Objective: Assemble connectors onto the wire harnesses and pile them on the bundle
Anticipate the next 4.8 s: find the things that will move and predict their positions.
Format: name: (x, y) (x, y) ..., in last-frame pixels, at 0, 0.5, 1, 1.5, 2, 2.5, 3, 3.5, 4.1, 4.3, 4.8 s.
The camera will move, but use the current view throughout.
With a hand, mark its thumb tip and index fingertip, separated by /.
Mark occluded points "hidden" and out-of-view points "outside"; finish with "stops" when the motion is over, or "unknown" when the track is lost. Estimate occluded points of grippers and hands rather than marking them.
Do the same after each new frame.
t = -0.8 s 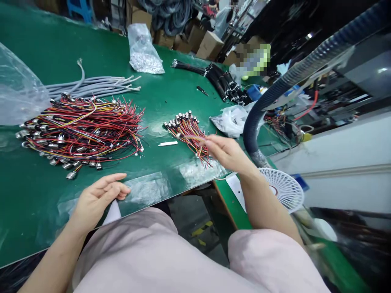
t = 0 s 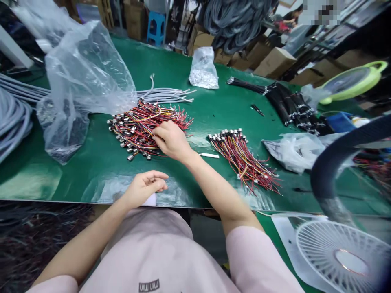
multicolored wire harness with metal connector: hidden (146, 130) (163, 176) (182, 176) (195, 180) (200, 180) (204, 179) (219, 182) (198, 179) (184, 187) (188, 183)
left hand: (168, 182)/(168, 178) (135, 161)/(138, 154) (139, 167)/(138, 170) (176, 174)/(180, 174) (197, 181)/(191, 187) (181, 188)/(170, 194) (183, 187)/(177, 188) (209, 198)/(187, 209) (181, 188)/(182, 193) (180, 192)/(182, 192) (176, 180)/(177, 179)
right hand: (153, 136)/(153, 136) (146, 131)/(148, 136) (183, 180)/(176, 177) (190, 189)/(183, 174) (198, 181)/(197, 182) (227, 177)/(233, 176) (233, 177)/(231, 176) (247, 176)/(243, 174) (230, 179)/(227, 170) (192, 189)/(183, 186) (201, 182)/(192, 184)

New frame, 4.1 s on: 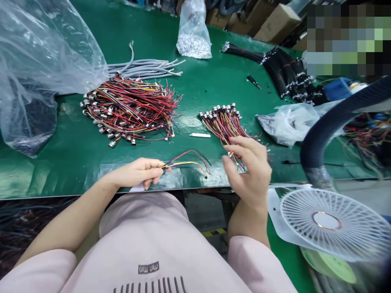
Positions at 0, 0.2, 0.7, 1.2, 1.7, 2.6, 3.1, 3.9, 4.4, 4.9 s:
multicolored wire harness with metal connector: (185, 160) (169, 170) (173, 166) (174, 167) (172, 164) (176, 177) (177, 178) (172, 178) (171, 171) (169, 171)
left hand: (166, 172)/(169, 176) (165, 176)/(169, 175) (160, 164)/(163, 163) (161, 166)/(164, 164) (163, 167)/(166, 161) (164, 169)/(168, 164) (165, 167)/(167, 161) (163, 164)/(165, 162) (163, 161)/(160, 158) (161, 161)/(160, 160)
right hand: (218, 158)/(215, 148) (177, 172)/(167, 170) (187, 163)/(177, 167) (178, 169)/(179, 171) (178, 167)/(175, 167) (172, 169)/(171, 170) (170, 165)/(172, 170) (167, 168)/(170, 168) (169, 171)/(167, 175) (167, 167)/(167, 170)

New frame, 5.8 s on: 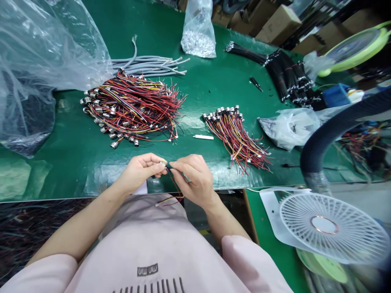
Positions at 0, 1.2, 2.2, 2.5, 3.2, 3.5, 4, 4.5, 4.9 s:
multicolored wire harness with metal connector: (175, 179) (184, 181) (190, 194) (190, 194) (190, 193) (188, 185) (186, 185) (187, 194) (191, 193)
left hand: (167, 165)/(165, 164) (166, 163)/(165, 157) (168, 166)/(164, 165) (168, 165)/(164, 165) (166, 164)/(163, 165) (164, 159)/(160, 165) (164, 157)/(158, 166) (164, 159)/(157, 167) (168, 161)/(160, 168)
right hand: (173, 171)/(170, 171) (173, 170)/(169, 166) (172, 169)/(172, 174) (172, 167)/(171, 173) (168, 169)/(170, 173) (177, 172)/(176, 175) (172, 172)/(171, 176) (168, 167)/(166, 172) (166, 167)/(168, 168)

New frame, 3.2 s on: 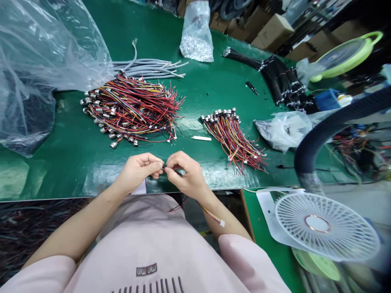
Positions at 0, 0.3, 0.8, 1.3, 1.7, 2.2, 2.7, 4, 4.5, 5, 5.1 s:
multicolored wire harness with metal connector: (188, 192) (187, 184) (185, 184) (186, 194) (190, 192) (184, 183) (182, 191) (298, 138) (233, 143) hidden hidden
left hand: (165, 163)/(162, 165) (163, 158)/(159, 165) (164, 157)/(157, 166) (163, 158)/(156, 167) (167, 161)/(159, 168) (159, 154)/(156, 161) (163, 156)/(160, 161) (159, 159)/(162, 154) (165, 161)/(166, 160) (161, 178)/(161, 175) (151, 176)/(151, 173)
right hand: (168, 168)/(169, 172) (176, 171)/(175, 174) (171, 172)/(170, 175) (167, 167)/(165, 172) (165, 167)/(167, 168) (185, 182)/(169, 184) (163, 175)/(161, 169) (300, 140)/(281, 138) (238, 131)/(239, 131) (125, 141)/(134, 133) (120, 136)/(128, 131)

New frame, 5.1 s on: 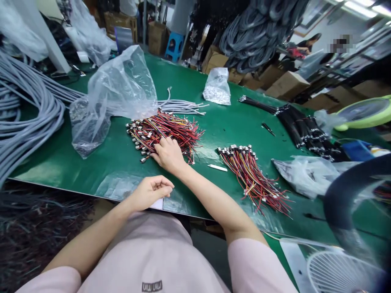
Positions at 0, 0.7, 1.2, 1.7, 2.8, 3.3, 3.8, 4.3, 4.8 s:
multicolored wire harness with metal connector: hidden (164, 168) (165, 172) (163, 172) (191, 161) (204, 182) (194, 187) (207, 194) (202, 203)
left hand: (174, 190)/(173, 189) (163, 160)/(166, 165) (150, 178)/(148, 173) (148, 175)/(145, 173) (169, 167)/(163, 166) (187, 200)/(195, 197) (197, 184)/(200, 180) (211, 198)/(206, 207) (207, 199)/(207, 213)
right hand: (151, 153)/(157, 150) (195, 188)/(183, 178) (196, 180)/(191, 177) (156, 202)/(149, 200) (207, 179)/(198, 170) (206, 187)/(185, 178) (188, 206)/(176, 215) (211, 197)/(203, 187) (211, 195)/(209, 200)

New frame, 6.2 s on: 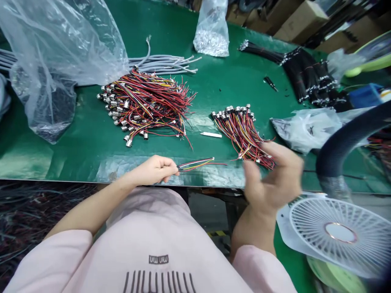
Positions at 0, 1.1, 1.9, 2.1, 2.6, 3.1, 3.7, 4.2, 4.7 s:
multicolored wire harness with metal connector: (194, 164) (177, 164) (181, 167) (183, 168) (183, 169) (181, 166) (177, 173) (176, 183) (174, 176)
left hand: (180, 169)/(177, 178) (169, 162)/(174, 158) (173, 169)/(176, 161) (172, 170)/(175, 161) (173, 167)/(175, 161) (170, 163)/(170, 158) (172, 173)/(170, 167) (167, 174)/(167, 171) (168, 172)/(167, 172)
right hand: (232, 160)/(245, 146) (179, 168)/(178, 168) (181, 167)/(178, 171) (178, 167)/(175, 171) (187, 165)/(185, 167) (184, 164)/(180, 168) (177, 172)/(178, 178) (182, 179)/(176, 184) (179, 178)/(179, 184)

